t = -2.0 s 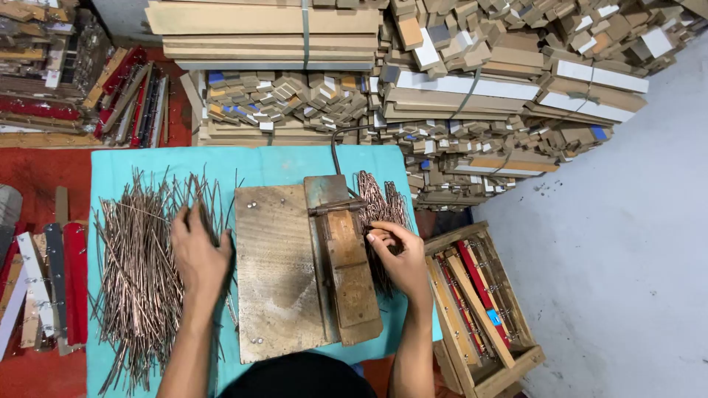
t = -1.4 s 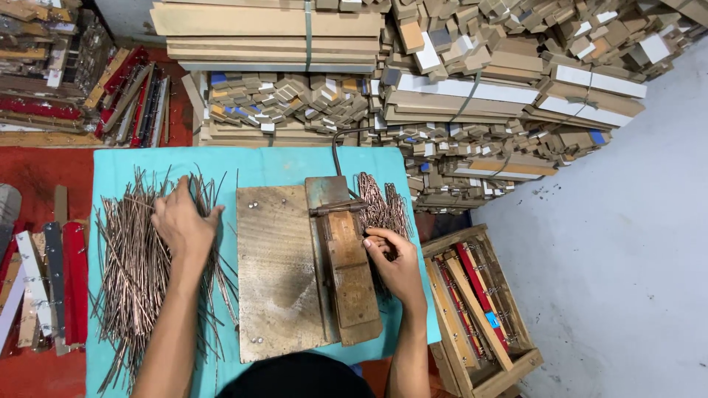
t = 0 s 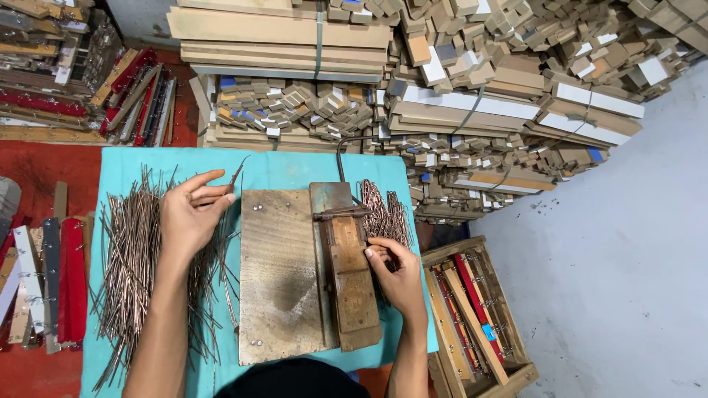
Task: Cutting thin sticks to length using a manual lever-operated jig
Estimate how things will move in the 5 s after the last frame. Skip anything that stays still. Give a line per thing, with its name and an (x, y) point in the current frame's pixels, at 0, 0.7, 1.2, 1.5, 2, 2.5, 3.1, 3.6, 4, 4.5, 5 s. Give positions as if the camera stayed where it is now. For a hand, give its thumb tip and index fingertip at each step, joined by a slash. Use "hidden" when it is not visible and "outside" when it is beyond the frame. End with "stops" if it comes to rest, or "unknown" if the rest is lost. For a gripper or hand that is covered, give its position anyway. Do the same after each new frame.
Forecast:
thin copper-colored stick: (230, 190) (220, 191) (219, 200) (217, 200) (209, 215) (200, 190) (236, 204) (249, 179) (256, 210) (236, 205) (270, 211)
left hand: (233, 200)/(222, 170) (225, 197)/(220, 177) (219, 203)/(220, 182) (218, 206)/(222, 187) (188, 199)/(171, 192) (201, 181)/(195, 162) (241, 187)/(231, 173) (221, 138)/(211, 131) (259, 177)/(252, 163) (241, 176)/(235, 160) (273, 174)/(262, 164)

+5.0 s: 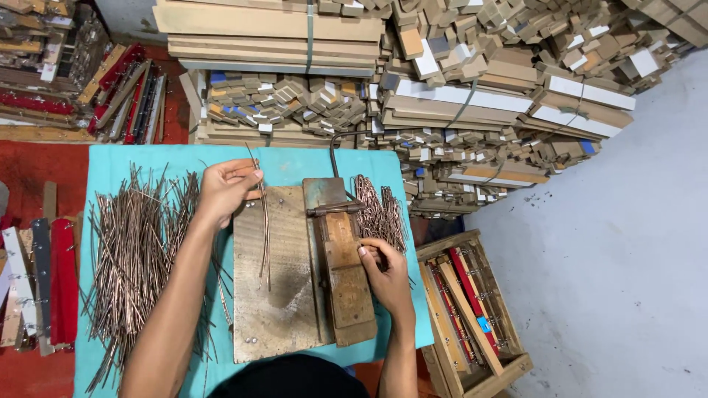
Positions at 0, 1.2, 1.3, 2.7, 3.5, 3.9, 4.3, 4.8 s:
thin copper-colored stick: (264, 210) (260, 211) (260, 211) (281, 176) (286, 187) (285, 197) (284, 203) (282, 186)
left hand: (266, 172)/(255, 163) (261, 175)/(251, 165) (263, 173)/(254, 163) (282, 168)/(276, 154) (294, 181)/(291, 179) (287, 203)/(288, 198) (285, 207)/(291, 201) (289, 202)/(290, 176)

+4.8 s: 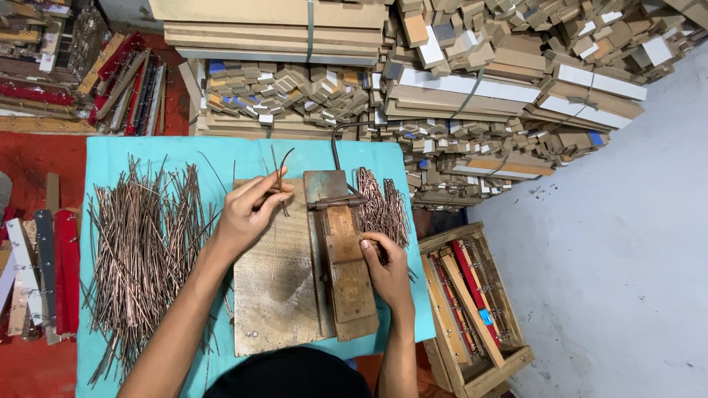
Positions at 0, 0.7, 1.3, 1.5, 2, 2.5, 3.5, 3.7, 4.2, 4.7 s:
thin copper-colored stick: (281, 179) (259, 129) (310, 148) (312, 137) (325, 149) (331, 170) (340, 190) stops
left hand: (288, 195)/(289, 169) (286, 158)/(275, 127) (318, 168)/(312, 136) (325, 175)/(318, 144) (339, 195)/(329, 150) (333, 178)/(332, 158) (340, 186)/(339, 165) (340, 192)/(340, 171) (342, 195)/(341, 175) (342, 198)/(341, 179)
right hand: (364, 242)/(358, 238) (366, 240)/(358, 237) (370, 228)/(375, 216) (368, 225)/(376, 210) (367, 226)/(376, 211) (367, 227)/(376, 212) (366, 227)/(377, 213) (366, 227)/(378, 212) (367, 228)/(379, 211) (390, 206)/(385, 201)

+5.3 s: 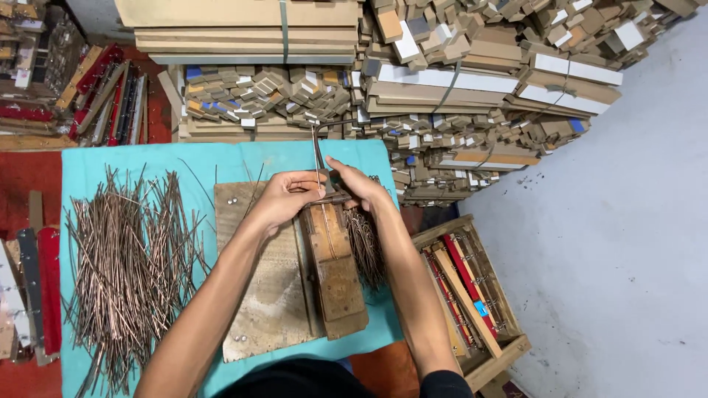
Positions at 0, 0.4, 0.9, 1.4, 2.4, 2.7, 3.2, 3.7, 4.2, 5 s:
bent metal lever handle: (317, 147) (321, 134) (325, 111) (333, 96) (396, 293) (404, 185) (348, 100) (317, 144) stops
thin copper-colored stick: (321, 192) (323, 192) (323, 240) (323, 240) (323, 240) (323, 240) (323, 240) (323, 240) (322, 232) (323, 177)
left hand: (326, 195)/(324, 176) (327, 195)/(324, 174) (303, 157)/(298, 137) (314, 158)/(315, 152) stops
right hand: (322, 155)/(330, 173) (318, 158)/(336, 165) (319, 156)/(323, 169) (323, 144)/(329, 146) (371, 227)/(376, 231) (366, 165)/(361, 160) (347, 158)/(334, 149) (331, 161)/(332, 182) (325, 193)/(317, 179) (327, 158)/(335, 155)

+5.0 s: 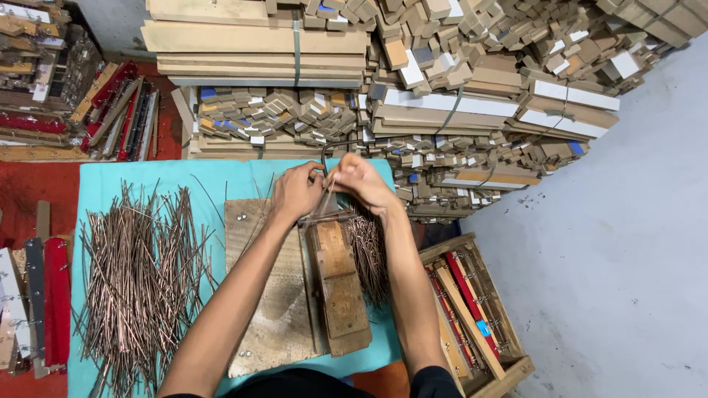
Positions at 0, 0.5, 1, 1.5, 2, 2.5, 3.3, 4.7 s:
thin copper-colored stick: (329, 193) (432, 174) (373, 230) hidden hidden hidden hidden hidden
thin copper-colored stick: hidden hidden hidden (261, 209) (272, 167) (263, 160) (289, 179) (288, 169)
left hand: (319, 176)/(323, 171) (319, 176)/(324, 171) (302, 162)/(304, 147) (272, 193)/(271, 182) (268, 160)/(283, 142) (265, 168)/(275, 137) (282, 190)/(298, 170) (286, 162)/(266, 129)
right hand: (332, 175)/(339, 172) (437, 160)/(448, 162) (369, 219)/(372, 209) (379, 225)/(380, 219) (385, 229)/(386, 225) (378, 235)/(378, 231) (375, 239)/(375, 235) (357, 229)/(368, 214)

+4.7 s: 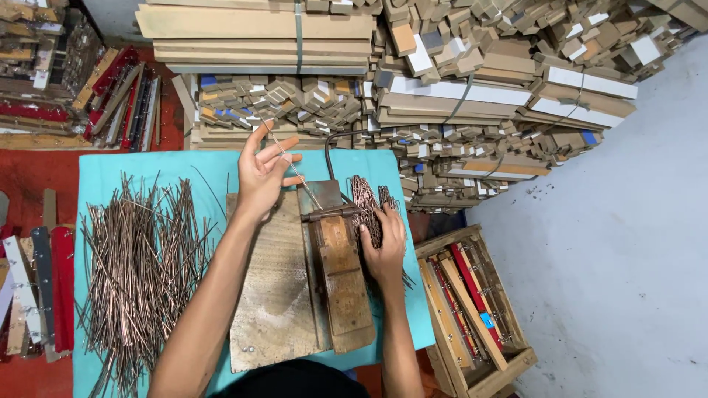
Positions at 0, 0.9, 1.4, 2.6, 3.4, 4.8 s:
bent metal lever handle: (327, 154) (327, 154) (327, 154) (327, 154) (327, 142) (411, 309)
thin copper-colored stick: (291, 165) (324, 187) (328, 198) (328, 205) (330, 206) (338, 257)
left hand: (289, 157)/(268, 123) (324, 183)/(317, 149) (331, 196)/(324, 166) (328, 200)/(330, 181) (332, 201)/(333, 183) (314, 170)/(318, 161)
right hand: (362, 226)/(373, 210) (364, 225)/(376, 211) (364, 225)/(376, 211) (374, 202)/(372, 211) (324, 165)/(347, 176) (369, 242)/(380, 237)

